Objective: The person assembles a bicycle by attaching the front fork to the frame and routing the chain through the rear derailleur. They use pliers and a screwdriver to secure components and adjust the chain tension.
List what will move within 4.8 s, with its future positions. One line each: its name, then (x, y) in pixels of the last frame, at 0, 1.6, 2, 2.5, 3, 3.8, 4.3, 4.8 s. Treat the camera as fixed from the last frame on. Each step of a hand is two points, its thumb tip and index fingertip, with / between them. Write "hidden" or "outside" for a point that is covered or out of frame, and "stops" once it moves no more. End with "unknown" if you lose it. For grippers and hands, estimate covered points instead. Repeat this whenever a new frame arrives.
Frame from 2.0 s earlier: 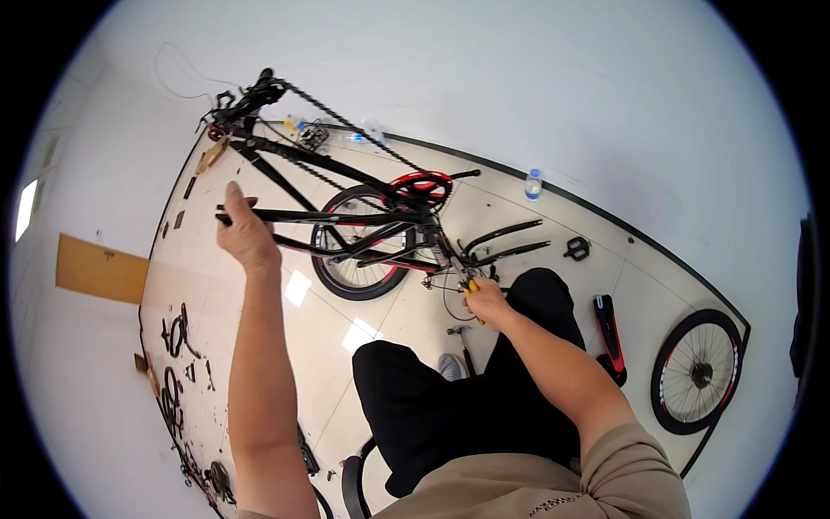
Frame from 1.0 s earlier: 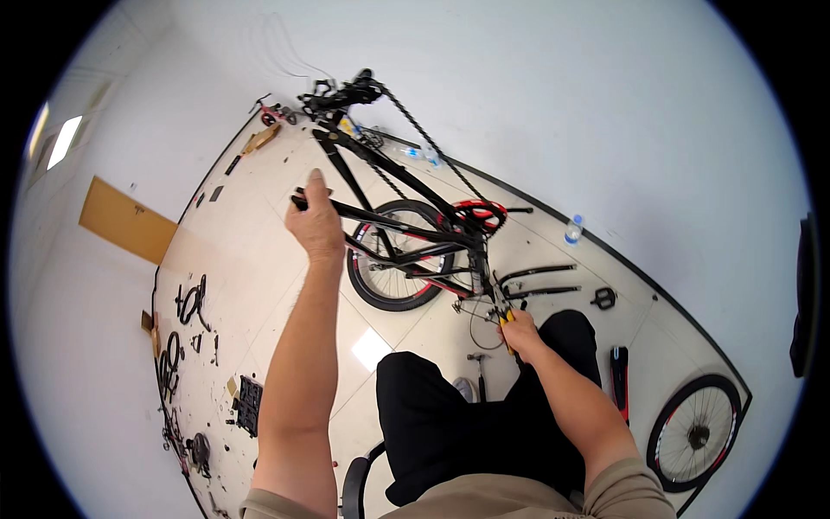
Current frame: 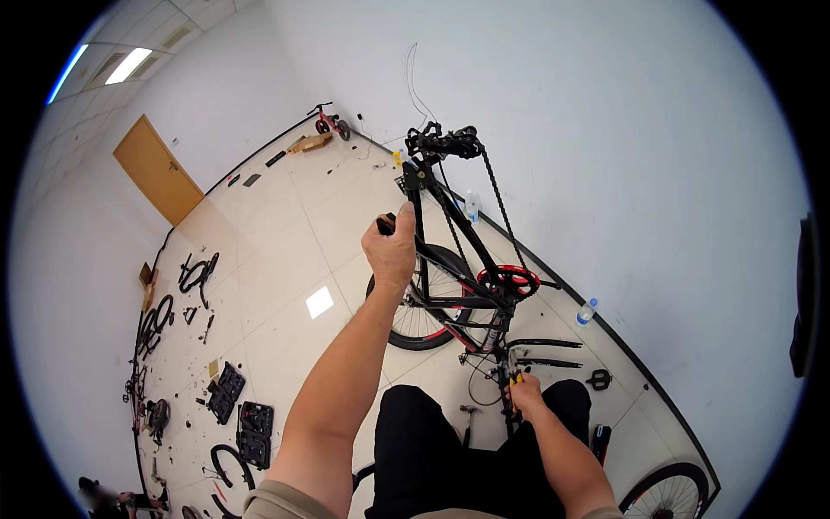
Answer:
yellow-handled pliers: (516, 380) (526, 372) (527, 370) (526, 376) (511, 391) (497, 394) stops
left hand: (408, 205)/(401, 238) (408, 208)/(401, 240) (406, 213)/(398, 242) (406, 211)/(407, 232) (409, 198)/(389, 201) (404, 213)/(386, 211) (399, 210)/(384, 202) (395, 214)/(382, 201)
right hand: (516, 386)/(508, 383) (521, 382)/(524, 376) (522, 379)/(520, 380) (520, 382)/(518, 385) (504, 401)/(502, 403) (493, 406)/(492, 406) stops

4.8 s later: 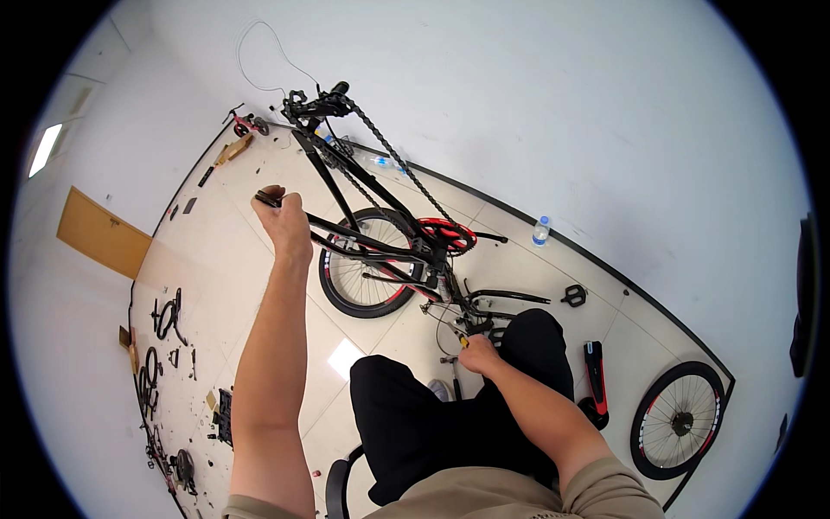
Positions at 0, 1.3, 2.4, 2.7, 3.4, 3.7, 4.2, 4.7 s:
black bicycle frame with red chainring: (392, 249) (384, 248) (387, 251) (386, 252) (371, 249) stops
yellow-handled pliers: (463, 341) (461, 342) (464, 346) (464, 341) (514, 267) (447, 125) (406, 83) (375, 56)
bicycle chain: (396, 157) (405, 167) (409, 163) (406, 167) (399, 156) (396, 159) (415, 153) (397, 137)
left hand: (293, 196)/(279, 188) (299, 202)/(285, 191) (301, 195)/(289, 190) (279, 174)/(286, 182) (280, 174)/(292, 178) stops
right hand: (464, 352)/(467, 352) (462, 353)/(465, 351) (467, 357)/(468, 354) (465, 352)/(466, 349) (481, 274)/(483, 261) (416, 147)/(418, 136) (391, 103)/(402, 104) (360, 80)/(372, 81)

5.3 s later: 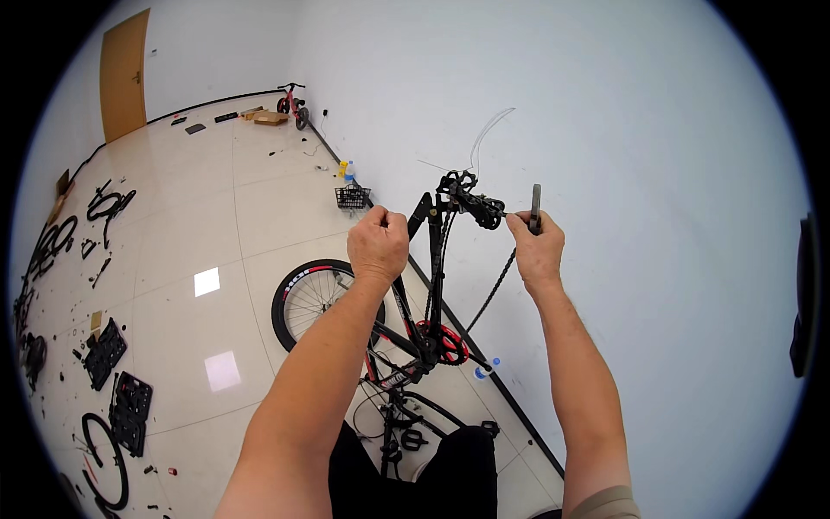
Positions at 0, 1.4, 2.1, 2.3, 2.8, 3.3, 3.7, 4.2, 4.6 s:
yellow-handled pliers: (534, 218) (549, 206) (508, 259) (498, 279) (498, 312) (483, 350) stops
bicycle chain: (502, 275) (509, 264) (489, 287) (478, 285) (488, 282) (473, 281) (468, 283) (474, 279) (477, 279)
right hand: (512, 216)/(515, 224) (523, 198)/(524, 207) (488, 263)/(490, 260) (477, 279)/(478, 275) (480, 314)/(481, 312) (472, 357)/(476, 355) stops

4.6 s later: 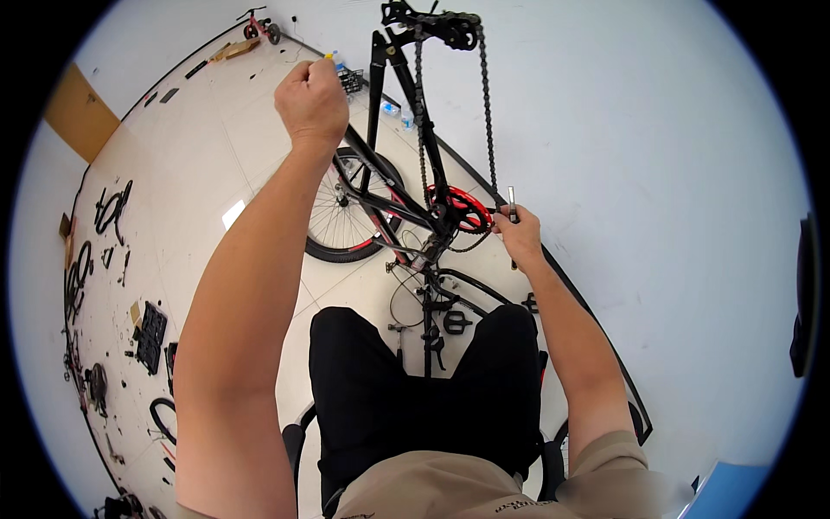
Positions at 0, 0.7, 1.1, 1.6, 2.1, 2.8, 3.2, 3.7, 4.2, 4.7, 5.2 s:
yellow-handled pliers: (512, 211) (521, 217) (511, 219) (512, 220) (514, 235) (489, 259) (483, 254) (480, 253) (490, 251) (489, 242) (492, 243)
bicycle chain: (489, 130) (503, 131) (498, 131) (500, 133) (489, 136) (473, 133) (469, 131) (455, 128) (449, 125) stops
right hand: (496, 215)/(500, 215) (505, 217)/(510, 217) (496, 222)/(501, 221) (498, 222)/(504, 221) (500, 238)/(502, 236) (480, 249)/(482, 244) (475, 242)/(477, 240) (472, 240)/(472, 240) (477, 243)/(480, 239) stops

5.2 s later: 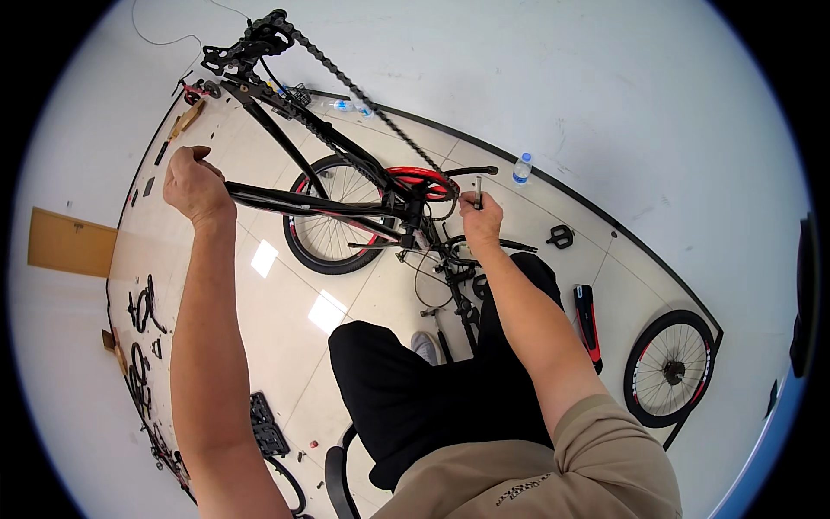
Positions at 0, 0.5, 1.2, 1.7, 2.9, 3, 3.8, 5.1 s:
yellow-handled pliers: (477, 200) (470, 211) (460, 228) (451, 230) (441, 231) (441, 231) (449, 233) (482, 163)
bicycle chain: (372, 106) (374, 105) (369, 109) (366, 107) (362, 111) (361, 110) (360, 108) (423, 89)
left hand: (188, 152)/(207, 150) (188, 152)/(206, 151) (188, 152)/(206, 150) (187, 153)/(205, 151) (187, 156)/(202, 154) (187, 155)/(203, 154) (187, 155)/(203, 152) (193, 136)/(215, 141)
right hand: (462, 201)/(462, 198) (457, 212)/(455, 203) (452, 218)/(452, 203) (444, 221)/(442, 202) (437, 219)/(438, 208) (438, 219)/(438, 208) (444, 220)/(444, 208) (460, 169)/(465, 167)

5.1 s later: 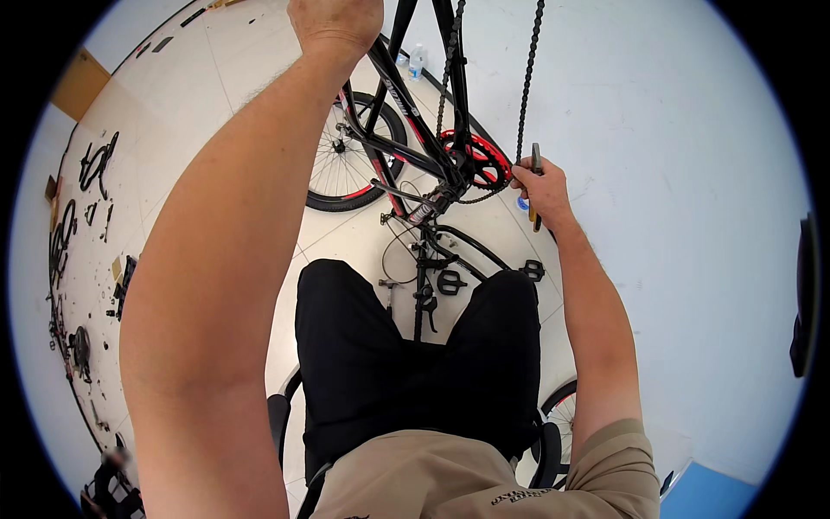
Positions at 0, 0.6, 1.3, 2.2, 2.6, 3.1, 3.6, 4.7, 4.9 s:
yellow-handled pliers: (536, 175) (530, 167) (524, 194) (492, 227) (488, 225) (486, 222) (479, 225) (465, 219) (462, 219)
bicycle chain: (527, 88) (516, 89) (515, 92) (490, 98) (486, 97) (488, 102) (486, 102) (466, 87) (465, 83)
right hand: (515, 169)/(518, 170) (510, 167)/(513, 166) (510, 192)/(508, 181) (485, 212)/(489, 199) (481, 211)/(486, 198) (484, 208)/(484, 194) (482, 206)/(483, 192) (467, 205)/(466, 187) (463, 202)/(465, 187)

